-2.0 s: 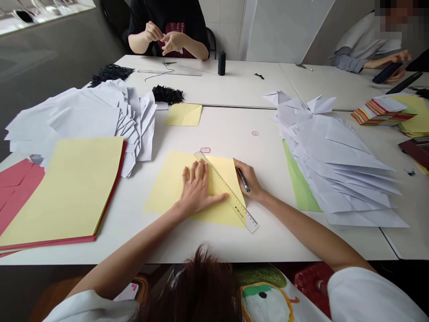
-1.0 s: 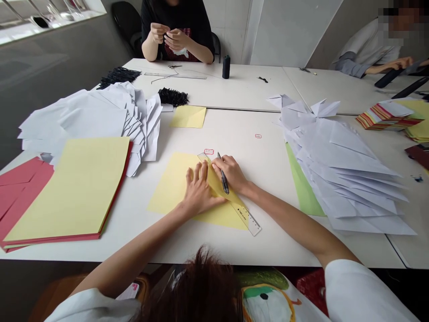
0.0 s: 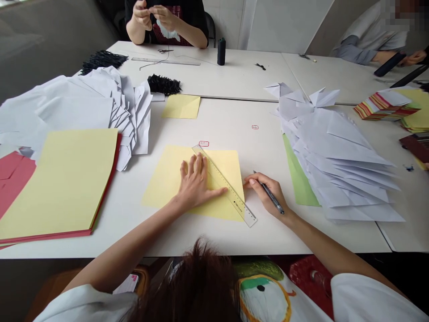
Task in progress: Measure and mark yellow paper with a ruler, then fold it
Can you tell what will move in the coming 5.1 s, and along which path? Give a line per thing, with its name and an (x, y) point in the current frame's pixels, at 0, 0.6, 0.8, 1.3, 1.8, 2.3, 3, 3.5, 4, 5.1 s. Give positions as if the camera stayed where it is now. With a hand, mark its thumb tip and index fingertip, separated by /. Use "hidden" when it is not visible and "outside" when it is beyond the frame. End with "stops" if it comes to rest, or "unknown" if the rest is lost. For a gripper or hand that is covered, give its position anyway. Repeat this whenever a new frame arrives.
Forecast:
clear plastic ruler: (225, 184) (224, 185) (224, 185) (224, 185) (224, 186) (224, 185) (224, 187) (224, 187) (214, 192) (181, 203)
black and grey pen: (269, 194) (269, 199) (262, 200) (256, 190) (249, 181) (241, 173) (226, 162) (242, 168) (248, 176) (248, 201)
yellow paper sheet: (194, 182) (194, 183) (193, 183) (193, 183) (193, 183) (193, 184) (192, 184) (192, 185) (197, 184) (201, 189)
left hand: (227, 191)/(208, 157) (228, 190)/(209, 158) (227, 190)/(209, 157) (228, 190)/(209, 157) (226, 189)/(208, 157) (227, 189)/(207, 158) (226, 189)/(207, 158) (226, 189)/(206, 158) (215, 195)/(203, 159) (195, 171)/(206, 160)
right hand: (251, 181)/(246, 183) (250, 187)/(245, 189) (245, 188)/(239, 191) (240, 178)/(236, 183) (236, 170)/(234, 178) (228, 166)/(228, 172) (215, 152)/(212, 158) (218, 163)/(220, 162) (233, 171)/(243, 174) (232, 196)/(226, 193)

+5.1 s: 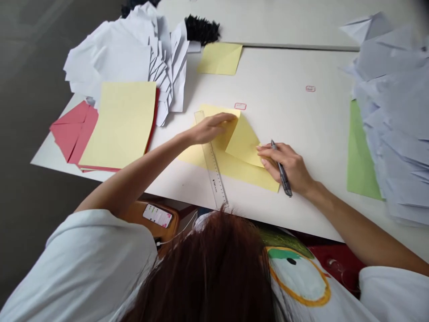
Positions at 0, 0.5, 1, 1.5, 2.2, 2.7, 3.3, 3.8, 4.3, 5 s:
black and grey pen: (282, 169) (278, 170) (277, 170) (277, 170) (277, 168) (272, 163) (293, 190) (313, 196) (293, 194) (292, 194)
left hand: (226, 130)/(238, 119) (241, 143)/(255, 118) (244, 151)/(256, 134) (247, 155)/(264, 140) (250, 157)/(258, 133) (251, 159)/(256, 127) (250, 157)/(251, 122) unknown
right hand: (264, 162)/(257, 157) (263, 164)/(254, 158) (261, 165)/(252, 156) (261, 165)/(254, 157) (262, 163)/(254, 153) (257, 161)/(250, 148) (277, 179)/(267, 171) (291, 181)/(282, 171) (279, 180)/(266, 170) (278, 179)/(267, 170)

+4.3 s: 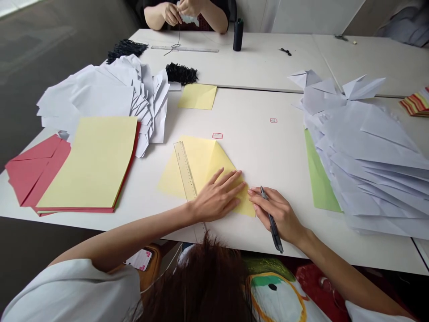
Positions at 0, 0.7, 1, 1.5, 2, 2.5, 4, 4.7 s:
black and grey pen: (271, 221) (271, 221) (273, 205) (241, 171) (241, 170) (243, 168) (269, 185) (302, 171)
yellow paper sheet: (206, 175) (207, 175) (208, 176) (207, 176) (207, 175) (207, 175) (209, 176) (233, 167)
left hand: (240, 202)/(246, 185) (220, 158)/(222, 147) (219, 158)/(221, 145) (219, 158)/(221, 146) (220, 159)/(216, 138) (220, 159)/(217, 139) (215, 151)/(214, 134) (196, 156)/(200, 141)
right hand: (259, 206)/(245, 198) (258, 205)/(246, 198) (255, 192)/(247, 188) (236, 164)/(225, 160) (237, 163)/(225, 160) (236, 162)/(225, 161) (243, 182)/(246, 173) (278, 163)/(279, 154)

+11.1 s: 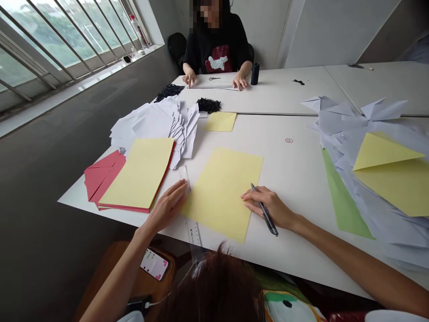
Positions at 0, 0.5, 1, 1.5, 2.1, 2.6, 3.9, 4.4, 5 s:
clear plastic ruler: (190, 212) (190, 210) (209, 194) (272, 177) (266, 178) (268, 171) (262, 163) (261, 159) (264, 156)
black and grey pen: (265, 211) (286, 203) (289, 203) (312, 191) (302, 184) (281, 187) (285, 185) (284, 180) (284, 178)
yellow paper sheet: (223, 192) (242, 196) (248, 200) (246, 197) (243, 215) (247, 211) (248, 209) (243, 205) (241, 200)
left hand: (185, 197)/(191, 185) (198, 241)/(190, 266) (212, 224)/(209, 242) (279, 224)/(279, 224) (245, 215)/(252, 202) (249, 211)/(256, 198) (239, 179)/(232, 166) (238, 175)/(232, 162) (240, 171)/(233, 158)
right hand: (247, 205)/(243, 204) (266, 196)/(265, 198) (267, 192)/(266, 196) (281, 181)/(277, 171) (288, 177)/(281, 175) (274, 177)/(264, 175) (276, 175)/(268, 172) (276, 172)/(267, 167) (277, 171)/(270, 166)

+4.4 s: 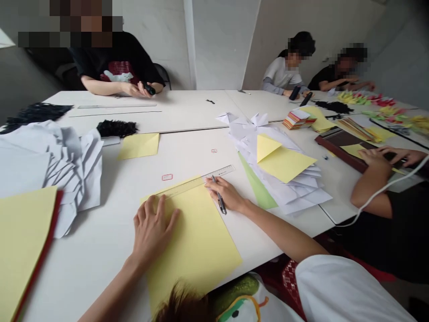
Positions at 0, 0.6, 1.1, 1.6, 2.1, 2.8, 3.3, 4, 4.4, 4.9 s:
clear plastic ruler: (195, 183) (198, 179) (198, 182) (198, 183) (200, 182) (204, 180) stops
left hand: (174, 210)/(165, 197) (175, 205)/(166, 192) (176, 209)/(166, 195) (176, 211)/(165, 197) (168, 218)/(160, 203) (174, 214)/(170, 199) stops
right hand: (211, 192)/(203, 189) (212, 189)/(204, 187) (211, 193)/(203, 190) (211, 195)/(203, 191) (213, 192)/(207, 188) stops

